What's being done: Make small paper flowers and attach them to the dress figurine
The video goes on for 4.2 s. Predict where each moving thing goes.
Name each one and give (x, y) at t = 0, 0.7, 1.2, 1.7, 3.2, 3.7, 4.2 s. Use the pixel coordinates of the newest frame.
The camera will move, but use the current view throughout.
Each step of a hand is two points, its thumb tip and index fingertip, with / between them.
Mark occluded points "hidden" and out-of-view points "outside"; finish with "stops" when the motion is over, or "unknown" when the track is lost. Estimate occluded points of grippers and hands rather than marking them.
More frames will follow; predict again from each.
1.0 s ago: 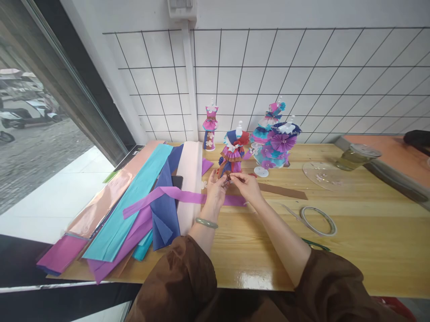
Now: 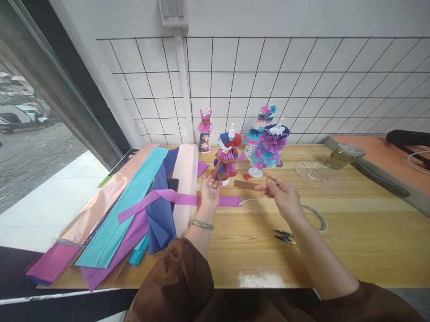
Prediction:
red and blue paper dress figurine: (227, 157) (227, 158) (225, 149) hidden (225, 146) stops
yellow and black snips: (290, 239) (290, 239) (290, 239) (290, 239) (309, 237) (329, 232) (352, 227)
narrow purple crepe paper strip: (179, 199) (179, 199) (179, 199) (179, 199) (179, 199) (179, 199) (190, 205)
left hand: (210, 177)/(210, 177) (207, 175)/(209, 175) (208, 175)/(210, 175) (212, 176)/(210, 175) (228, 183)/(227, 178) (226, 183)/(225, 175) (190, 203)/(192, 200)
right hand: (266, 179)/(263, 173) (231, 128)/(228, 125) (230, 117)/(229, 118) unknown

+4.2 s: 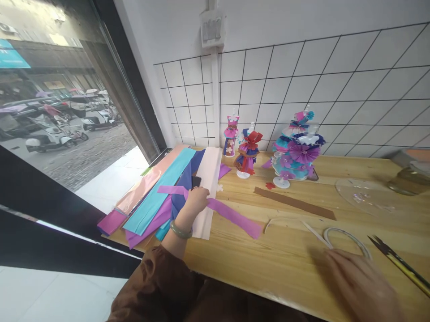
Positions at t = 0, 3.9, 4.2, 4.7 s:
narrow purple crepe paper strip: (208, 202) (229, 167) stops
long pale pink crepe paper sheet: (209, 180) (207, 178) (198, 182) (205, 189)
left hand: (208, 200)/(211, 197) (194, 213)/(195, 216) (180, 199)/(178, 203) (188, 205)/(188, 204)

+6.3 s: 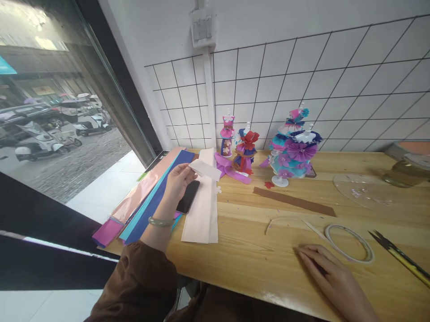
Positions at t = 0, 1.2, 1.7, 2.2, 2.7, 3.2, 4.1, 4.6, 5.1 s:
small pale pink paper piece: (204, 169) (261, 212) (254, 210) (249, 205) (239, 194) (244, 198) (246, 192) (247, 197) (249, 200)
left hand: (190, 168)/(191, 166) (254, 199)/(256, 200) (244, 190)/(249, 195) (245, 192)/(250, 196) (239, 191)/(241, 193) (247, 198)/(250, 203) (253, 204)/(254, 208) (257, 211)/(256, 209) (258, 216)/(259, 208)
right hand: (305, 262)/(297, 253) (260, 210)/(256, 197) (257, 212)/(256, 200) (257, 213)/(260, 199) (258, 220)/(256, 199) (257, 222)/(250, 220) (261, 215)/(254, 217) (261, 213)/(256, 212) (261, 213)/(258, 213)

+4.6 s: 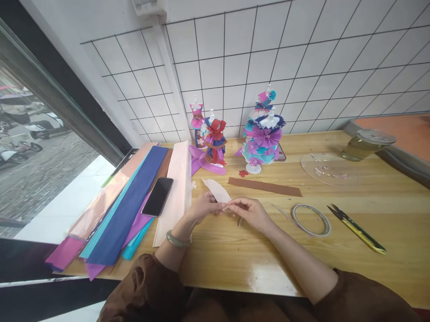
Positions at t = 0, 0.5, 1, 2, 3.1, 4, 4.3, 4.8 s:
small pale pink paper piece: (218, 191) (219, 194) (220, 194) (221, 193) (222, 193) (221, 193) (221, 193) (228, 193)
left hand: (226, 206)/(227, 203) (227, 211)/(230, 202) (226, 203)/(227, 202) (228, 204)/(228, 200) (229, 207)/(229, 202) (229, 205)/(230, 202) (229, 208)/(230, 200) (226, 202)/(221, 196)
right hand: (231, 207)/(227, 206) (231, 207)/(230, 206) (232, 206)/(232, 205) (237, 198)/(233, 195) (232, 204)/(233, 205) (233, 204)/(233, 199) (233, 204)/(233, 198) (239, 197)/(238, 194)

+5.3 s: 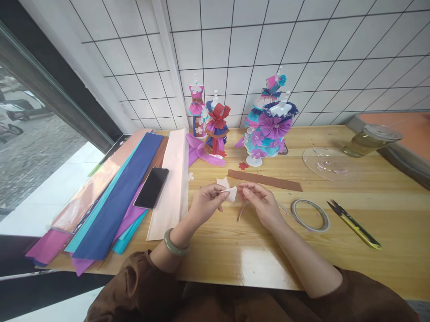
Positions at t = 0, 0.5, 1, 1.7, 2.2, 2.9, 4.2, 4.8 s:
small pale pink paper piece: (228, 191) (232, 206) stops
right hand: (244, 191)/(240, 187) (237, 196)/(234, 194) (236, 197)/(231, 195) (235, 198)/(230, 196) (235, 197)/(232, 195) (235, 198)/(233, 196) (238, 200)/(232, 201) (235, 200)/(233, 196)

